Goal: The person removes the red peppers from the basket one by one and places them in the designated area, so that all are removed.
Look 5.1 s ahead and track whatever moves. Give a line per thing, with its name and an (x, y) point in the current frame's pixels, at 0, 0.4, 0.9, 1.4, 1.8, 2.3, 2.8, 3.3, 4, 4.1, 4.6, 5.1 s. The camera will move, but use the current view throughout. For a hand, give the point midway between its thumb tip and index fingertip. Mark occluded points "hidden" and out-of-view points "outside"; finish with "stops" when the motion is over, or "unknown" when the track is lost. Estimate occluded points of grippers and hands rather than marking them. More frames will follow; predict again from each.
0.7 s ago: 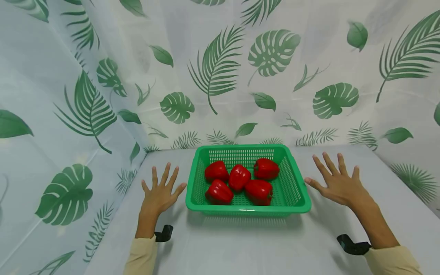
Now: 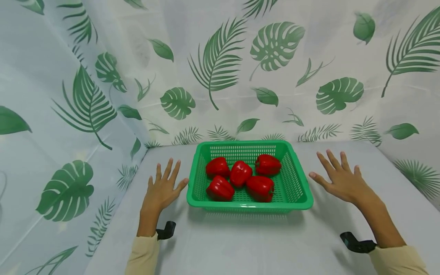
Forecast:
red bell pepper: (268, 165) (268, 165) (268, 165) (268, 165) (268, 165) (268, 165) (268, 165) (265, 166) (267, 164) (267, 163) (269, 158) (270, 156)
left hand: (191, 171) (205, 179) (210, 183) stops
right hand: (321, 163) (320, 154) (306, 151) (282, 143) (275, 149) (273, 156) (272, 161) (271, 164) (272, 162) (273, 160) (274, 156) (277, 153)

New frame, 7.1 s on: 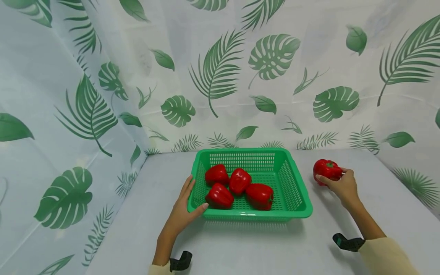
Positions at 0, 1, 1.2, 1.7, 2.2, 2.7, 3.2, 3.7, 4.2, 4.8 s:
right hand: (338, 172) (330, 174) (329, 174) (330, 175) (331, 175) (338, 171) (340, 159) (318, 150) (284, 166) (271, 180)

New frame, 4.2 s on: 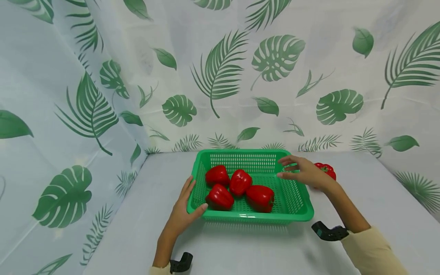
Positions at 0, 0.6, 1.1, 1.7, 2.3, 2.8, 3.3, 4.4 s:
red bell pepper: (260, 198) (260, 198) (260, 198) (260, 198) (261, 198) (262, 195) (264, 189) (268, 173)
right hand: (286, 169) (272, 182) (267, 184) (265, 190) (264, 195) (266, 191) (267, 186) (274, 171)

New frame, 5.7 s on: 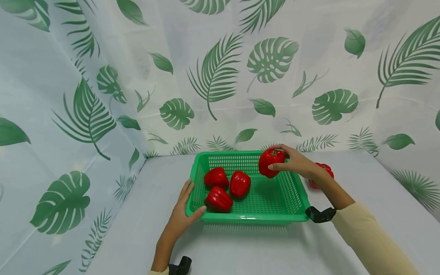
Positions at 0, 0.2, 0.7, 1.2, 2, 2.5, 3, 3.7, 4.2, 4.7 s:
red bell pepper: (272, 162) (272, 161) (274, 158) (288, 149) (326, 138) (354, 157) (351, 169) (348, 173) stops
right hand: (277, 158) (279, 155) (284, 154) (298, 144) (339, 133) (365, 150) (360, 161) (357, 168) stops

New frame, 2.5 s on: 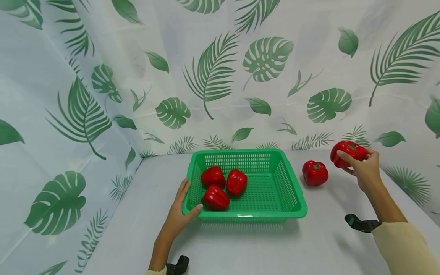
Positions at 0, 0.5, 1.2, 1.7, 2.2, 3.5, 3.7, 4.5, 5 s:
red bell pepper: (348, 154) (345, 167) (342, 170) (341, 173) stops
right hand: (358, 147) (353, 159) (351, 165) (351, 166) (349, 165) (356, 167) (361, 165) (355, 138) (315, 135)

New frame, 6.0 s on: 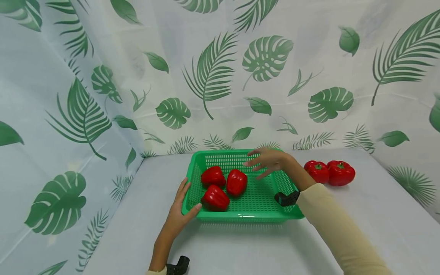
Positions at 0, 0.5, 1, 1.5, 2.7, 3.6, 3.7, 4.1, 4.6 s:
red bell pepper: (236, 183) (236, 183) (236, 183) (236, 183) (241, 175) (263, 157) (265, 156) (270, 150) (284, 148)
right hand: (253, 159) (244, 170) (241, 172) (241, 175) (248, 169) (269, 152) (271, 150) (278, 144) (294, 143)

